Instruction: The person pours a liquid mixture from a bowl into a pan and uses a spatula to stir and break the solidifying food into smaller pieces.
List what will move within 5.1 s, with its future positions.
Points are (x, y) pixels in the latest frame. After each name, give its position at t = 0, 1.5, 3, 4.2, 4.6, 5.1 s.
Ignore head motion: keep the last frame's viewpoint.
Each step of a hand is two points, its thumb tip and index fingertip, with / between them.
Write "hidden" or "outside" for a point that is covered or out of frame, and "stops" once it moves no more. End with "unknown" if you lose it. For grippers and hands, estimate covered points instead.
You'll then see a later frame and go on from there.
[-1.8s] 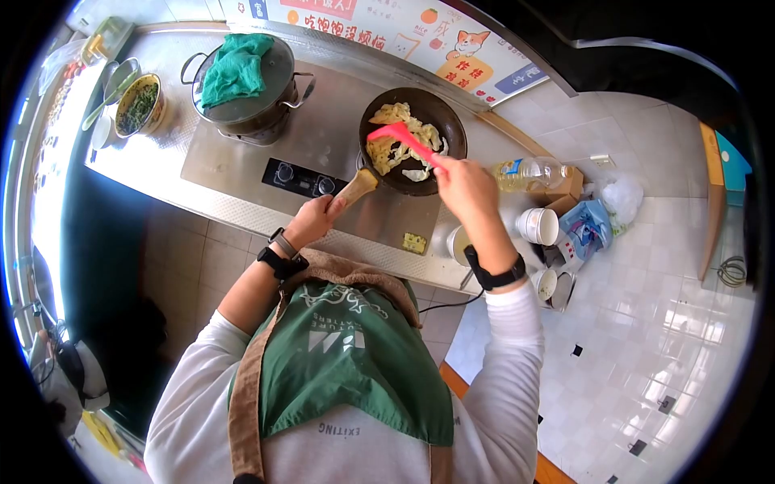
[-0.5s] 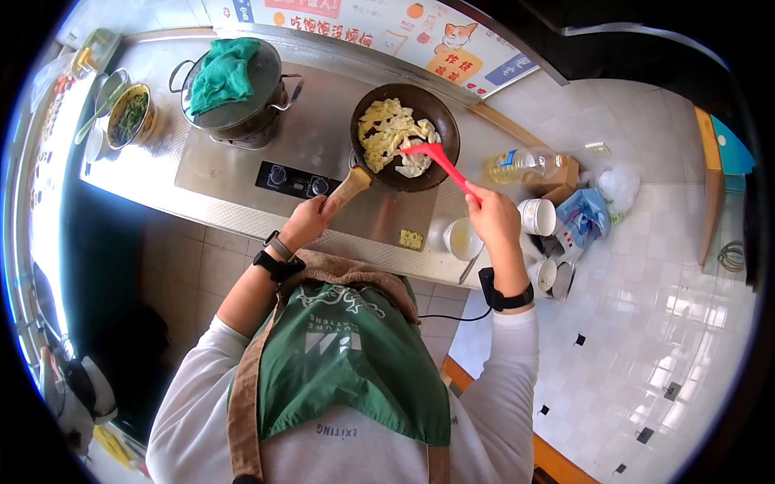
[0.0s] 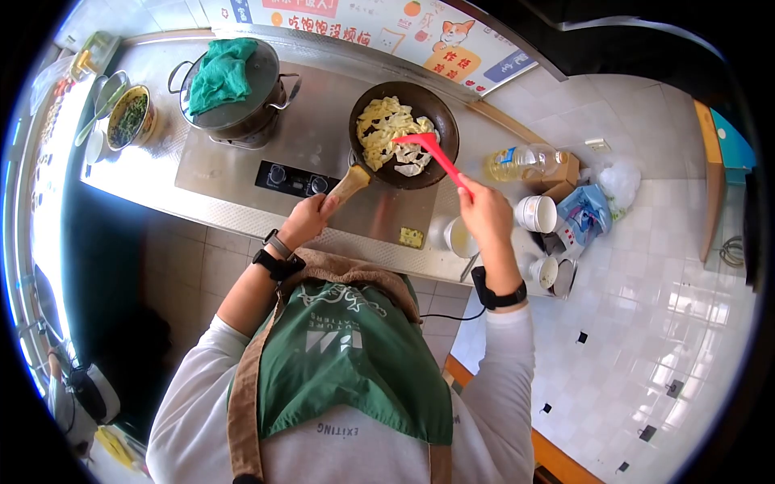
red silicone spatula: (442, 159) (429, 141) (407, 151) (404, 140) (443, 155) (441, 145)
left hand: (337, 195)/(331, 208) (336, 194)/(330, 209) (337, 194)/(330, 209) (322, 181)/(312, 191) stops
right hand: (461, 188)/(460, 175) (447, 160)/(448, 151) (442, 179)/(438, 167) (454, 151)/(441, 141) (485, 167)/(474, 157) (482, 162)/(476, 147)

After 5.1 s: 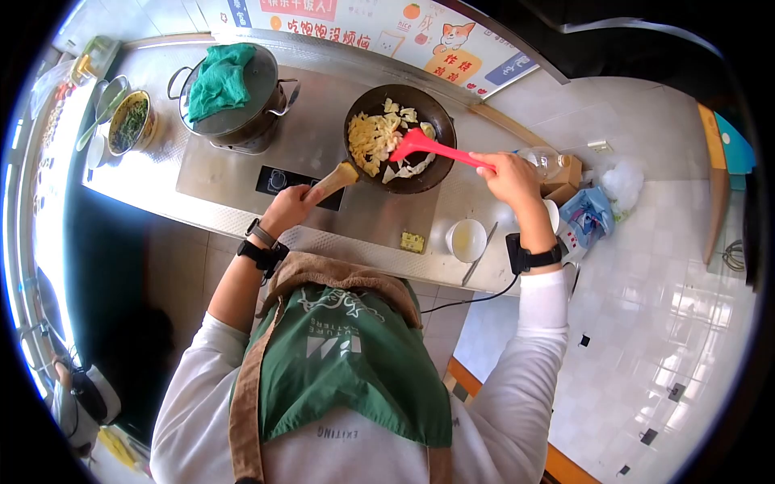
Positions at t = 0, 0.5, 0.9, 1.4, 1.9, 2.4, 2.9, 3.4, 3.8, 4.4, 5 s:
red silicone spatula: (441, 150) (455, 149) (455, 157) (451, 164) (460, 162) (449, 167) (441, 193) (424, 157) (420, 140) (412, 125) (414, 130)
right hand: (482, 167)/(476, 152) (482, 173)/(482, 162) (481, 182)/(481, 172) (478, 186)/(476, 177) (482, 185)/(480, 175) (481, 188)/(477, 177) (467, 216)/(465, 201) (450, 186)/(447, 169) (463, 150)/(451, 137) (456, 132)/(446, 119) (460, 142)/(452, 128)

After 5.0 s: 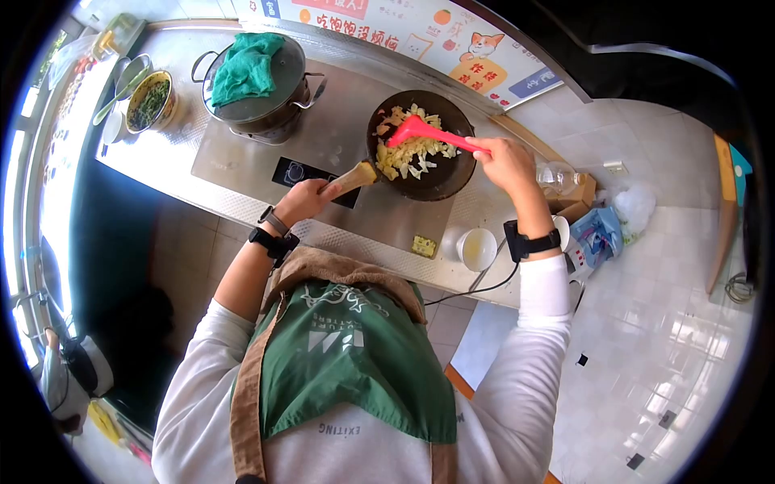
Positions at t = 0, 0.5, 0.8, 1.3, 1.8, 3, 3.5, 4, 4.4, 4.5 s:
dark frying pan with wooden handle: (421, 145) (422, 145) (423, 145) (424, 143) (427, 148) (422, 144) (440, 137) (433, 139) (425, 139) (422, 137)
red silicone spatula: (438, 136) (427, 150) (426, 151) (450, 174) (443, 166) (458, 200) (480, 169) (493, 176) (449, 158) (469, 173)
left hand: (340, 183)/(330, 191) (340, 183)/(330, 192) (342, 183)/(331, 191) (344, 186)/(332, 195) (352, 195)/(341, 210) (350, 194)/(345, 206) (371, 195)/(356, 218) (353, 204)/(340, 227) (358, 190)/(345, 209) (356, 190)/(343, 210)
right hand: (483, 152)/(476, 137) (467, 169)/(460, 158) (464, 170)/(457, 158) (478, 204)/(473, 188) (468, 192)/(467, 179) (480, 231)/(475, 214) (490, 229)/(496, 210) (499, 234)/(508, 214) (473, 190)/(471, 175) (484, 203)/(481, 189)

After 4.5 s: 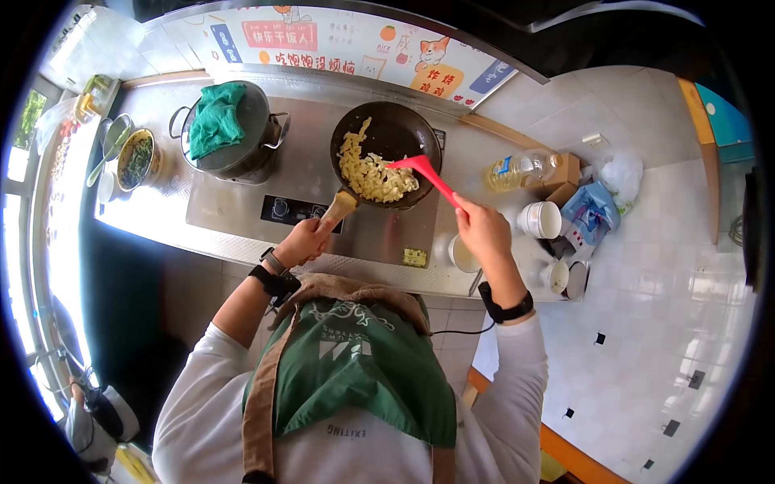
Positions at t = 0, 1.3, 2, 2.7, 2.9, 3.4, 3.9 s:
red silicone spatula: (436, 180) (422, 178) (383, 147) (382, 153) (384, 159) (378, 153) (396, 176)
right hand: (455, 206)/(451, 193) (447, 197)/(442, 188) (407, 166)/(404, 158) (403, 178)/(400, 169) (406, 179)/(401, 169) (411, 171)/(406, 163) (424, 197)/(418, 189)

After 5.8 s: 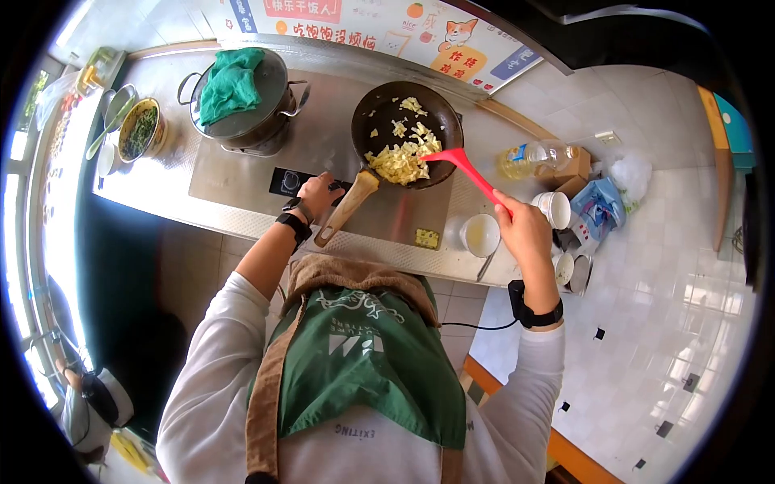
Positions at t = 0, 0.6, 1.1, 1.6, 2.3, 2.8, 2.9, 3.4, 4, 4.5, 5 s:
dark frying pan with wooden handle: (407, 134) (408, 133) (400, 130) (430, 111) (431, 131) (415, 145) (414, 145) (409, 144) stops
red silicone spatula: (472, 173) (473, 136) (401, 147) (486, 146) (485, 155) (474, 136) (475, 143) (443, 149) (417, 173) (429, 135) (428, 180)
left hand: (340, 188)/(331, 177) (350, 194)/(357, 207) (355, 195)/(356, 213) (369, 174)/(363, 203) (361, 186)/(349, 212) (350, 198)/(341, 219) stops
right hand: (500, 204)/(497, 192) (496, 158)/(492, 151) (431, 169)/(425, 156) (504, 204)/(507, 184) (503, 202)/(503, 184) (496, 162)/(499, 155) (500, 160)/(503, 157) (483, 168)/(478, 160) (446, 186)/(439, 182) (445, 173)/(445, 153) (460, 208)/(453, 192)

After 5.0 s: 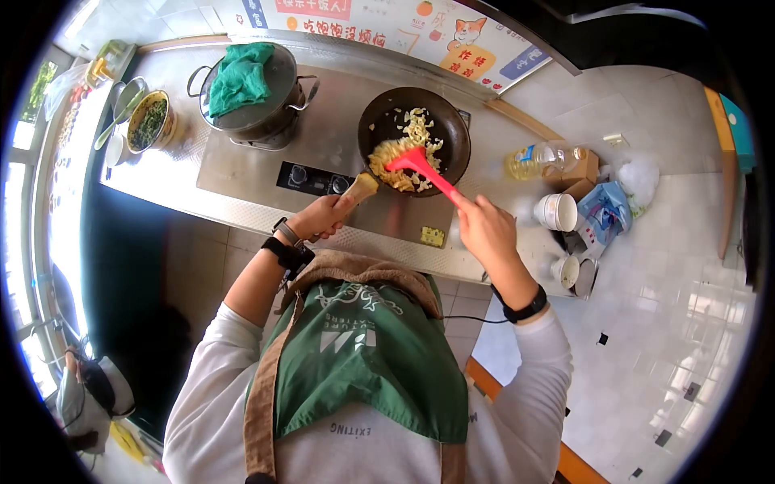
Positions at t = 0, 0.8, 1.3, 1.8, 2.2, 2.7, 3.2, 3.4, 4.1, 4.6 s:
red silicone spatula: (434, 177) (447, 178) (419, 162) (437, 149) (456, 159) (467, 167) (479, 183) (475, 185) (417, 139) (413, 150)
left hand: (353, 194)/(346, 213) (352, 194)/(346, 211) (353, 195)/(348, 211) (353, 195)/(348, 213) (354, 194)/(348, 212) (342, 183)/(339, 183) (351, 184)/(338, 173) (350, 188)/(343, 176) (349, 198)/(352, 219) (349, 198)/(350, 218)
right hand: (466, 205)/(459, 189) (483, 205)/(473, 191) (456, 189)/(447, 175) (466, 175)/(459, 161) (488, 186)/(480, 172) (502, 197)/(495, 180) (514, 210)/(507, 196) (513, 211)/(504, 199) (449, 173)/(442, 160) (447, 177)/(439, 166)

